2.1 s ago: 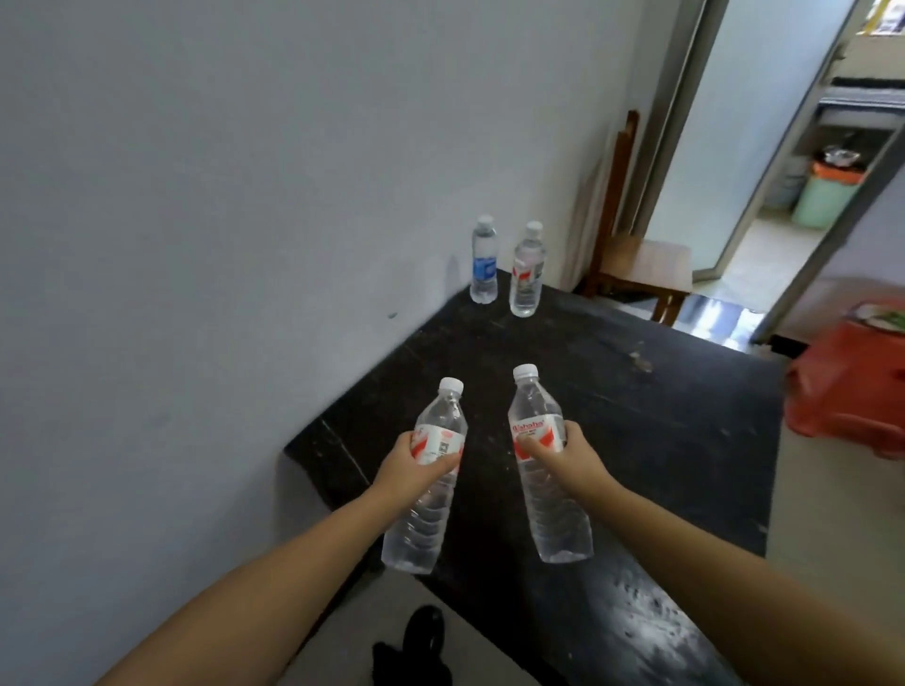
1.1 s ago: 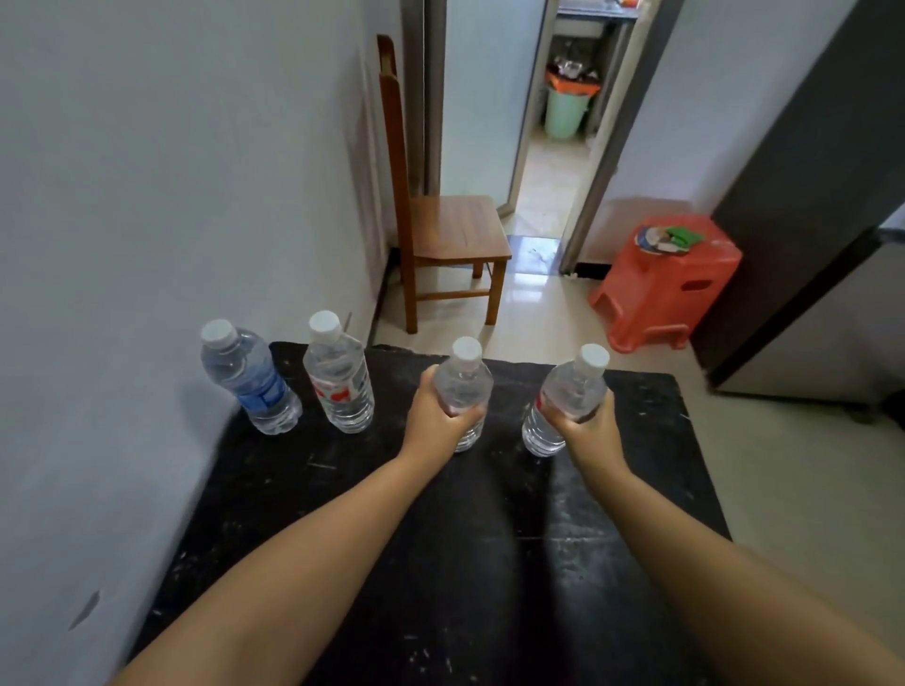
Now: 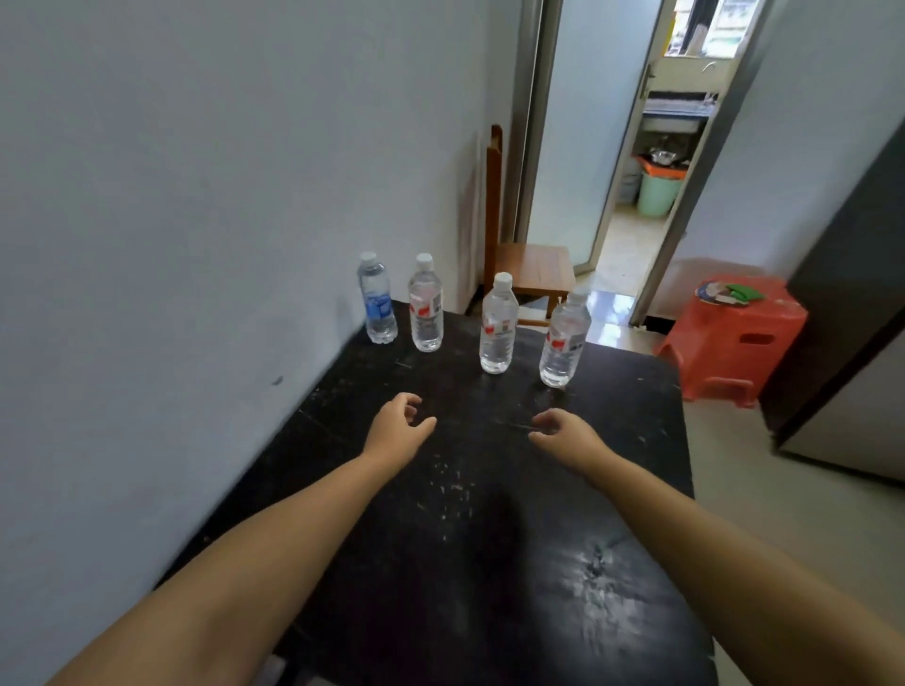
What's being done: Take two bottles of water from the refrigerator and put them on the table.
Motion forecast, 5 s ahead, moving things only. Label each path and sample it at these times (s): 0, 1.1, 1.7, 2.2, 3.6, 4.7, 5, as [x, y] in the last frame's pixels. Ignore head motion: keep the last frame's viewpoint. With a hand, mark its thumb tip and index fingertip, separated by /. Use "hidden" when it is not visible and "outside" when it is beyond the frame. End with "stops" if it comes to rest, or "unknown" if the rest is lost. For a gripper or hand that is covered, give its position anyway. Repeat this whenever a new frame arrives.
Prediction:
right hand: [528, 436]/[535, 423] outside unknown

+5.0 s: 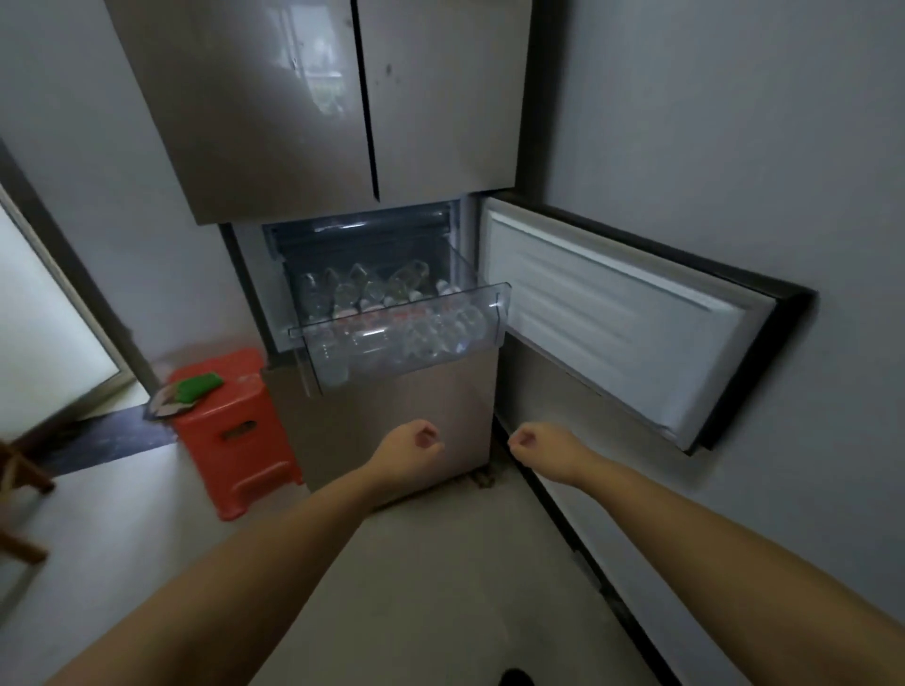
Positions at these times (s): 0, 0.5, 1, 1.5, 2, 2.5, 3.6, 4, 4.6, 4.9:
clear water bottle with red-and-white label: [369, 286] [369, 286] [369, 286] [365, 285] [383, 289] [389, 306] [413, 279] [473, 291] [549, 372] [633, 462]
clear water bottle with red-and-white label: [406, 280] [406, 280] [406, 280] [408, 274] [410, 281] [417, 293] [464, 270] [520, 285] [595, 413] [692, 568]
left hand: [440, 446]/[437, 442] [424, 297]/[422, 296] [386, 277]/[375, 272] [392, 296]/[374, 265] [405, 299]/[383, 273] [408, 293]/[381, 295] [416, 233]/[434, 255] [488, 257]/[488, 270] [574, 360]/[577, 359] [667, 467]/[674, 462]
right hand: [516, 447]/[517, 452] [479, 297]/[478, 307] [425, 268]/[423, 271] [384, 278]/[410, 272] [409, 286]/[407, 289] [418, 301]/[425, 302] [453, 234]/[442, 260] [509, 253]/[514, 256] [586, 373]/[606, 381] [693, 509]/[728, 540]

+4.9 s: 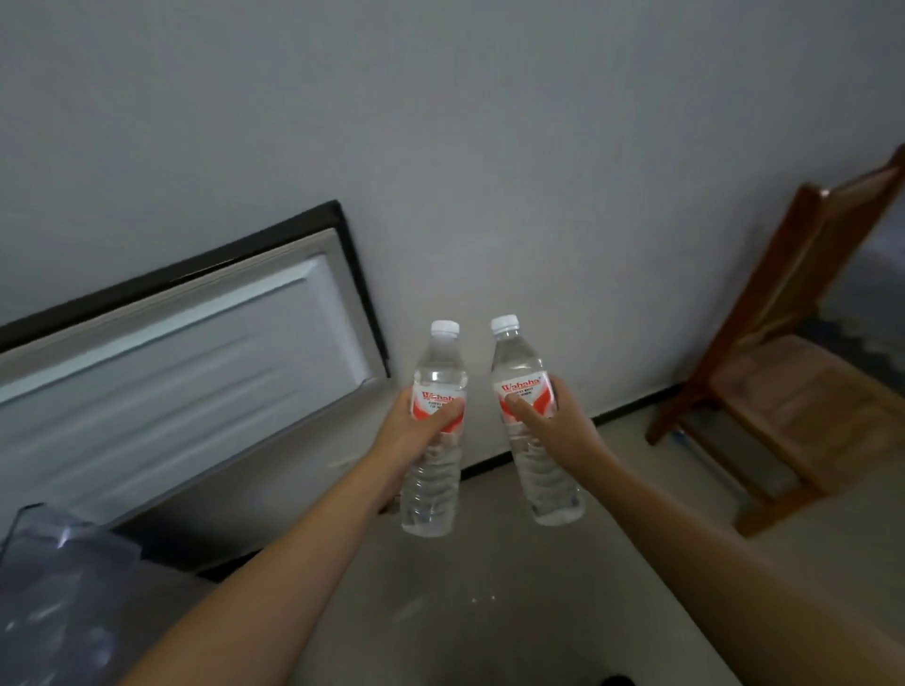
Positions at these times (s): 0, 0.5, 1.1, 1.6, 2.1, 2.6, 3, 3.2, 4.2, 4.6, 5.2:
clear water bottle with red-and-white label: [436, 430] [796, 374] outside outside outside hidden hidden hidden hidden hidden hidden
clear water bottle with red-and-white label: [533, 423] outside outside outside outside hidden hidden hidden hidden hidden hidden
left hand: [463, 403]/[446, 394] [819, 364]/[766, 354] outside outside outside unknown
right hand: [503, 400]/[520, 386] [890, 385]/outside outside outside outside unknown

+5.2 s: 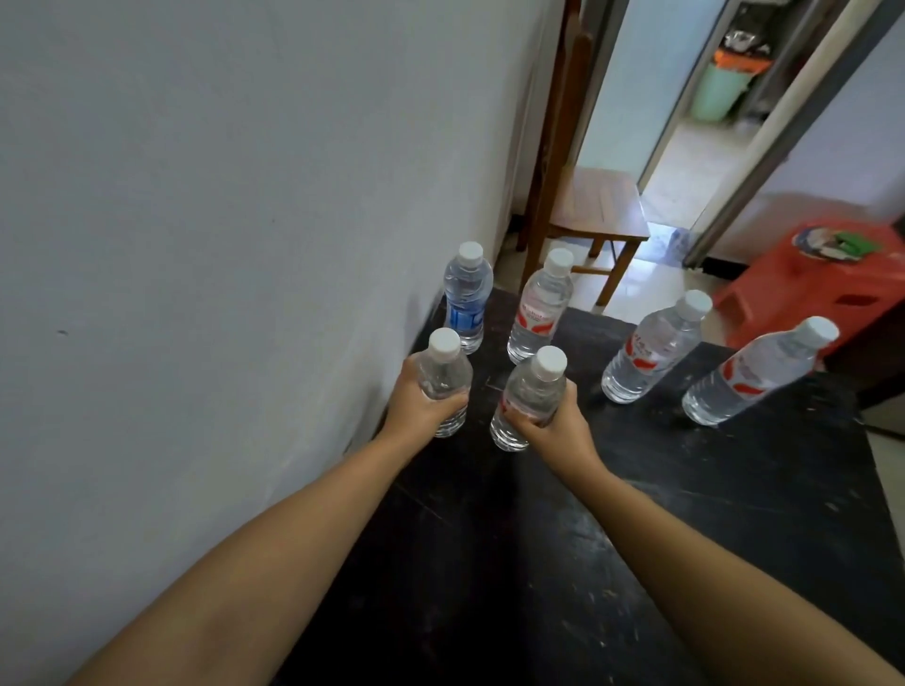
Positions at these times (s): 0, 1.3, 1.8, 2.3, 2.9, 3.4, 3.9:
clear water bottle with red-and-white label: [445, 383] [538, 629] hidden hidden hidden hidden hidden
clear water bottle with red-and-white label: [527, 400] [648, 626] hidden hidden hidden hidden hidden
left hand: [470, 396]/[438, 356] outside unknown
right hand: [505, 413]/[544, 374] outside unknown

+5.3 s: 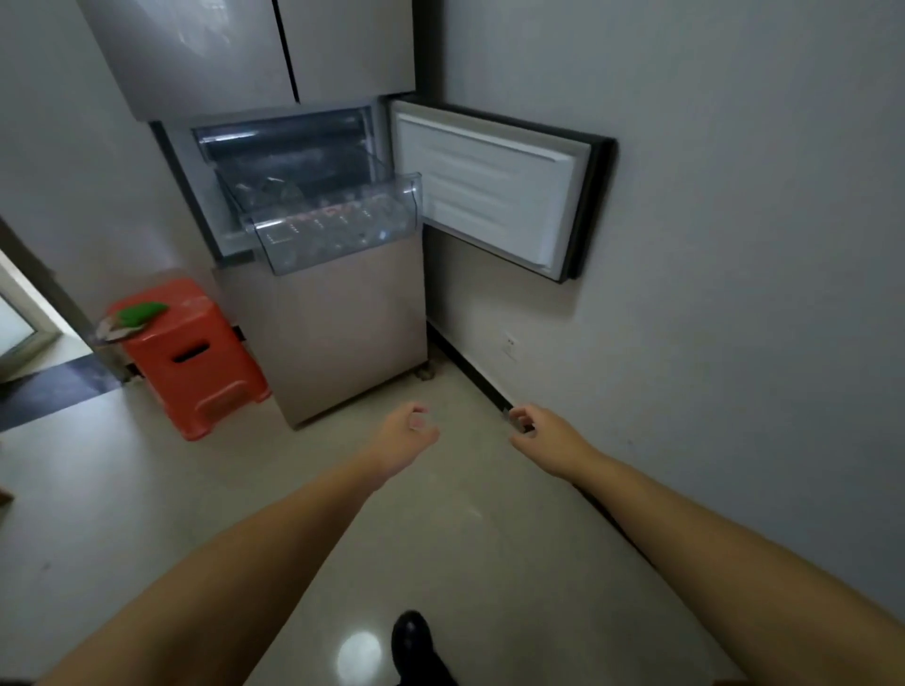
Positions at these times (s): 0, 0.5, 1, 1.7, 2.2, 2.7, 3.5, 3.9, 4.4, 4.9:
clear water bottle with red-and-white label: [259, 198] [259, 198] [259, 198] [259, 198] [256, 202] [286, 186] [315, 203] [318, 187] [351, 167] [395, 160]
clear water bottle with red-and-white label: [287, 194] [287, 194] [287, 194] [287, 194] [282, 189] [311, 182] [341, 203] [346, 186] [380, 166] [429, 162]
left hand: [436, 429]/[427, 412] [386, 298]/[378, 293] [351, 210]/[341, 209] [276, 184]/[251, 186] [276, 206]/[248, 210] [305, 191]/[286, 194] [317, 186]/[314, 205] [320, 162]/[326, 189] [353, 138]/[357, 163] [404, 138]/[401, 149]
right hand: [509, 435]/[509, 416] [436, 296]/[439, 287] [391, 204]/[388, 201] [314, 174]/[310, 176] [276, 192]/[282, 202] [314, 187]/[317, 195] [323, 185]/[339, 204] [326, 163]/[332, 188] [365, 140]/[364, 163] [419, 142]/[425, 145]

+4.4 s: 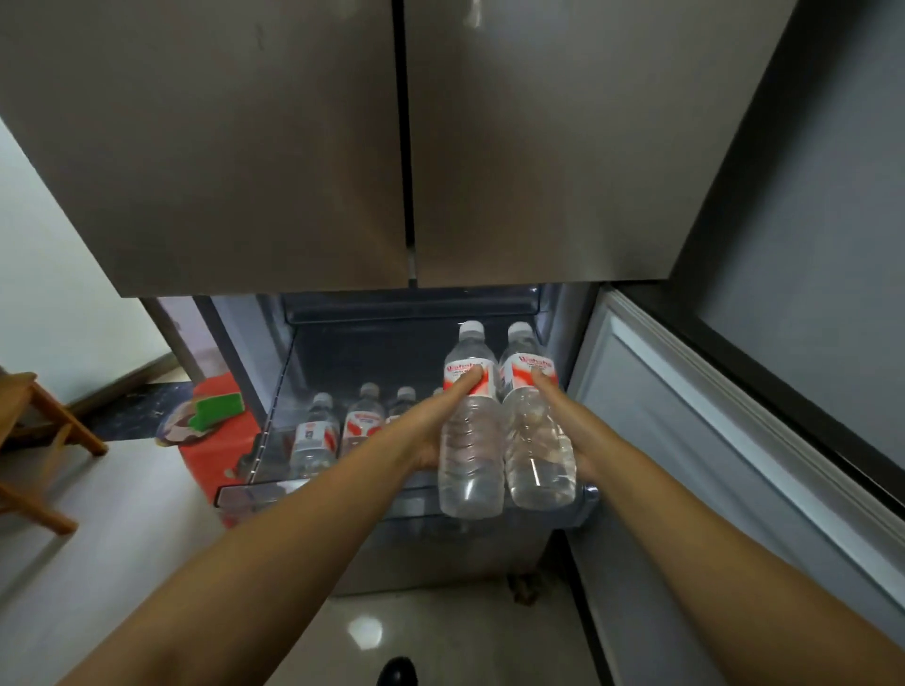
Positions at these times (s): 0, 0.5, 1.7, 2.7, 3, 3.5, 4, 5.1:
clear water bottle with red-and-white label: [471, 421] [563, 460] hidden hidden hidden hidden hidden hidden
clear water bottle with red-and-white label: [533, 417] [648, 482] hidden hidden hidden hidden hidden hidden
left hand: [492, 373]/[490, 399] [603, 431]/[589, 420] unknown
right hand: [519, 372]/[506, 396] [638, 451]/[650, 434] unknown

